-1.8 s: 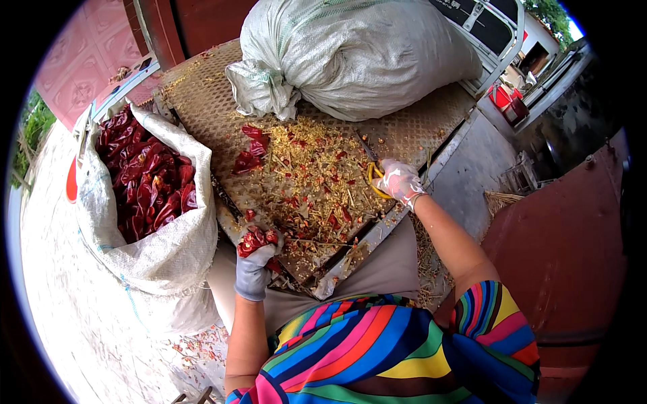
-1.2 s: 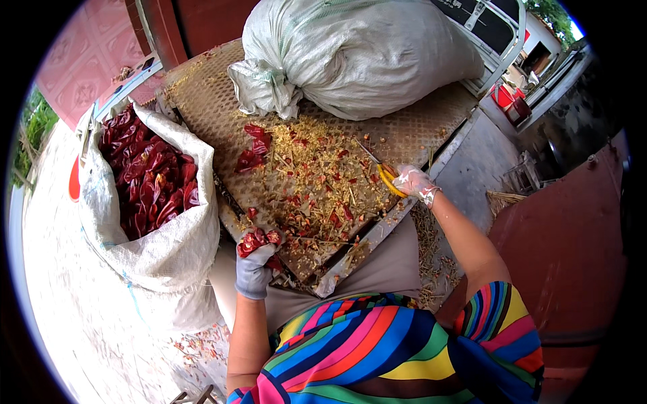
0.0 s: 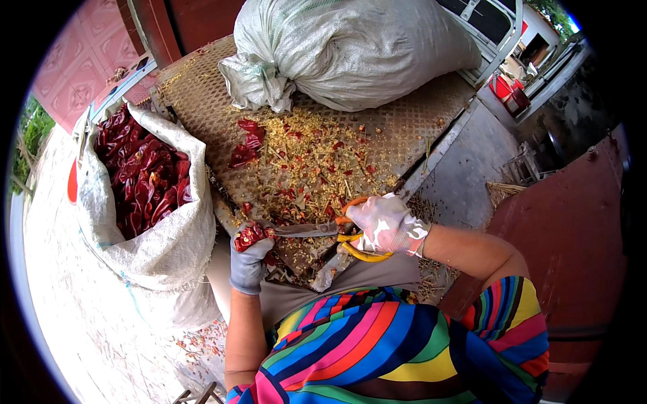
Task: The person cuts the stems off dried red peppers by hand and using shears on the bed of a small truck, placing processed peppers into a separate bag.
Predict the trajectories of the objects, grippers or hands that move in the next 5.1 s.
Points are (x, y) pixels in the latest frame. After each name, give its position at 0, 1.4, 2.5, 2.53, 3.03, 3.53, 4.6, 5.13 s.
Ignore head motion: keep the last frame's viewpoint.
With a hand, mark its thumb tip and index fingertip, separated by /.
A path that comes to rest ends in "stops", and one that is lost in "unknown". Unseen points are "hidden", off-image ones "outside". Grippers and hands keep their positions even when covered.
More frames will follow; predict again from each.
shears with yellow and orange handles: (336, 231) (332, 232) (335, 234) (334, 234) (349, 167) (340, 170) stops
handful of dried red peppers: (253, 237) (256, 236) (262, 241) (263, 241) (255, 240) (204, 224) hidden hidden
small bunch of dried red peppers: (248, 126) (248, 126) (248, 126) (248, 126) (248, 126) (248, 126) hidden (259, 241)
left hand: (267, 242)/(262, 228) (261, 240)/(265, 233) (270, 247)/(278, 245) (271, 247)/(279, 245) (256, 248)/(267, 229) (213, 233)/(206, 206) (278, 217)/(262, 182) (262, 248)/(265, 226)
right hand: (348, 249)/(355, 217) (339, 252)/(346, 220) (341, 250)/(348, 225) (341, 250)/(348, 227) (354, 178)/(366, 168) (262, 161)/(255, 153) (285, 202)/(281, 192) (250, 84)/(251, 53)

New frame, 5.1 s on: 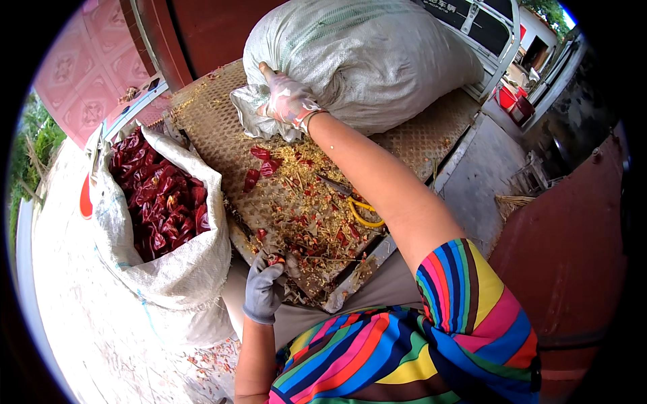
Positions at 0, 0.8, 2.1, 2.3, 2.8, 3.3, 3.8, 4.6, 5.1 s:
small bunch of dried red peppers: (275, 262) (273, 270) (290, 274) (286, 250) (301, 213) (259, 188) (259, 224) (314, 224) (295, 219)
large full white sack with green stripe: (354, 64) (347, 65) (333, 60) (340, 56) stops
white plastic tie string: hidden (282, 104) (260, 119) (269, 117) (293, 106) (270, 123) (265, 128) (295, 112) (281, 109)
left hand: (279, 269)/(282, 248) (273, 272)/(280, 255) (286, 277)/(301, 269) (287, 245)/(304, 239) (298, 227)/(293, 223) (242, 185)/(264, 178) (243, 217)/(258, 207) (304, 222)/(315, 215) (286, 216)/(301, 208)
right hand: (267, 110)/(267, 79) (304, 162)/(302, 154) (286, 119)/(283, 116) (312, 94)/(311, 91) (302, 103)/(299, 96) (289, 111)/(289, 104) (290, 117)/(286, 110) (314, 114)/(313, 109) (287, 111)/(283, 108)

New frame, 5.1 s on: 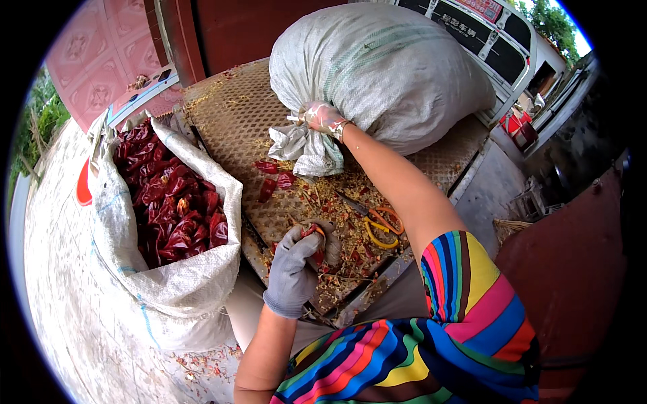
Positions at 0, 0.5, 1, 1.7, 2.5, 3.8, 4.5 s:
small bunch of dried red peppers: (313, 238) (322, 237) (318, 246) (338, 252) (342, 259) (374, 267) (374, 282)
white plastic tie string: (295, 118) (307, 112) (273, 111) (295, 127) (293, 135) (260, 137) (289, 176)
left hand: (311, 237)/(324, 229) (319, 237)/(331, 229) (320, 241)/(332, 233) (335, 252)/(346, 244) (343, 261)/(351, 259) (376, 276)/(384, 272) (372, 293)/(379, 286)
right hand: (302, 121)/(298, 117) (299, 102)/(298, 108) (243, 64)/(238, 74) (323, 129)/(323, 127) (318, 136)/(320, 136) (277, 134)/(276, 126) (288, 150)/(287, 149)

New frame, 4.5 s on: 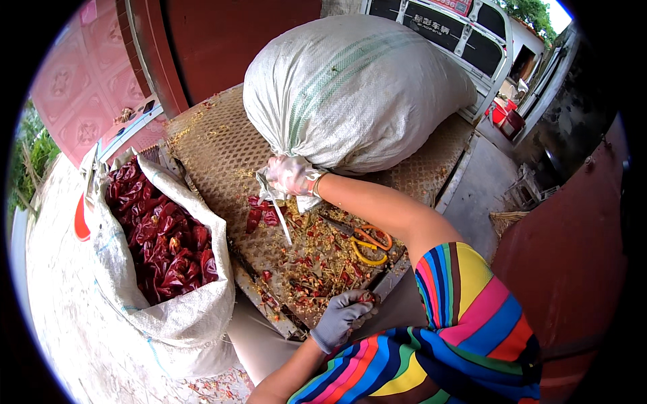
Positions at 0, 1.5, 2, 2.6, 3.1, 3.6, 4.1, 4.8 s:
shears with yellow and orange handles: (357, 235) (357, 235) (357, 235) (357, 235) (354, 230) (379, 242) (328, 180) (313, 184)
small bunch of dried red peppers: (367, 298) (302, 264) (298, 275) (286, 292) (291, 212) (297, 224) (287, 241) (296, 279)
white plastic tie string: (275, 202) (293, 156) stops
left hand: (366, 309)/(372, 302) (306, 268)/(307, 273) (301, 280)/(304, 282) (293, 294)/(293, 295) (295, 210)/(298, 201) (301, 229)/(307, 219) (290, 243)/(294, 234) (303, 279)/(310, 270)
right hand: (270, 177)/(270, 175) (314, 264)/(312, 254) (308, 260)/(303, 261) (324, 275)/(321, 269) (383, 244)/(383, 236) (385, 261)/(382, 260) (315, 170)/(320, 202) (310, 156)/(292, 199)

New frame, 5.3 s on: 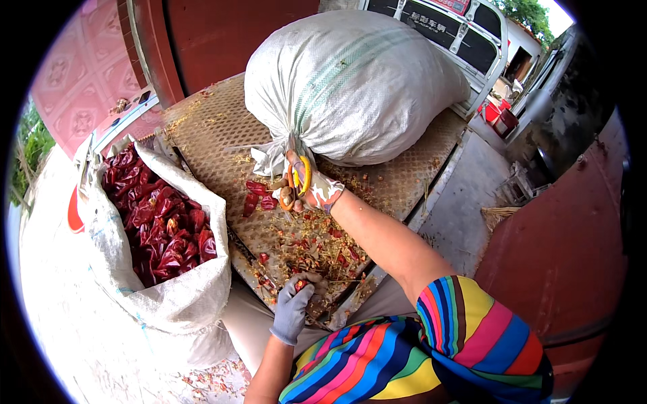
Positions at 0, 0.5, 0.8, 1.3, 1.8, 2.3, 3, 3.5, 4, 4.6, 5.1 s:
shears with yellow and orange handles: (294, 175) (289, 174) (297, 170) (306, 176) (306, 169) (303, 169) (303, 182) (307, 169) (303, 166) (317, 174) (340, 209)
small bunch of dried red peppers: (301, 286) (280, 293) (272, 293) (298, 299) (296, 303) (298, 306) (298, 308) (299, 308) (271, 282) (261, 202) (270, 205)
left hand: (307, 287)/(315, 281) (284, 289)/(291, 282) (277, 291)/(284, 283) (302, 299)/(310, 291) (300, 303)/(308, 296) (304, 307)/(312, 300) (302, 309)/(310, 302) (303, 310)/(312, 303) (278, 281)/(285, 273) (267, 208)/(261, 196) (276, 212)/(267, 200)
right hand: (290, 149)/(271, 191) (293, 150)/(273, 178) (290, 153)/(281, 175) (299, 159)/(291, 196) (303, 145)/(291, 165) (295, 154)/(292, 172) (292, 176)/(290, 191) (298, 156)/(289, 176) (292, 151)/(288, 172) (306, 171)/(307, 182) (336, 216)/(350, 212)

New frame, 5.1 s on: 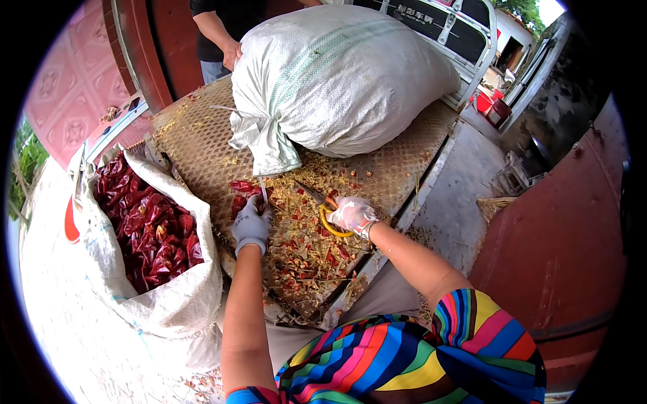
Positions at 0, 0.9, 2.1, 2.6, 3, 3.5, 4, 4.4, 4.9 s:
small bunch of dried red peppers: (259, 205) (255, 231) (253, 261) (261, 253) (265, 259) (281, 271) (285, 274) (291, 275) (251, 285)
dried red pepper: (243, 186) (243, 186) (257, 190) (279, 240) (277, 249) hidden hidden hidden hidden
left hand: (266, 212)/(256, 201) (270, 224)/(261, 214) (268, 260)/(262, 247) (272, 257)/(265, 232) (271, 264)/(272, 239) (278, 265)/(291, 257) (296, 271)/(295, 273) (298, 273)/(301, 272) (254, 283)/(258, 274)
right hand: (326, 213)/(341, 209) (278, 203)/(277, 203) (269, 198)/(274, 191) (287, 241)/(279, 226) (288, 249)/(267, 232) (285, 255)/(278, 246) (289, 254)/(289, 255) (317, 227)/(302, 235) (271, 239)/(270, 206)

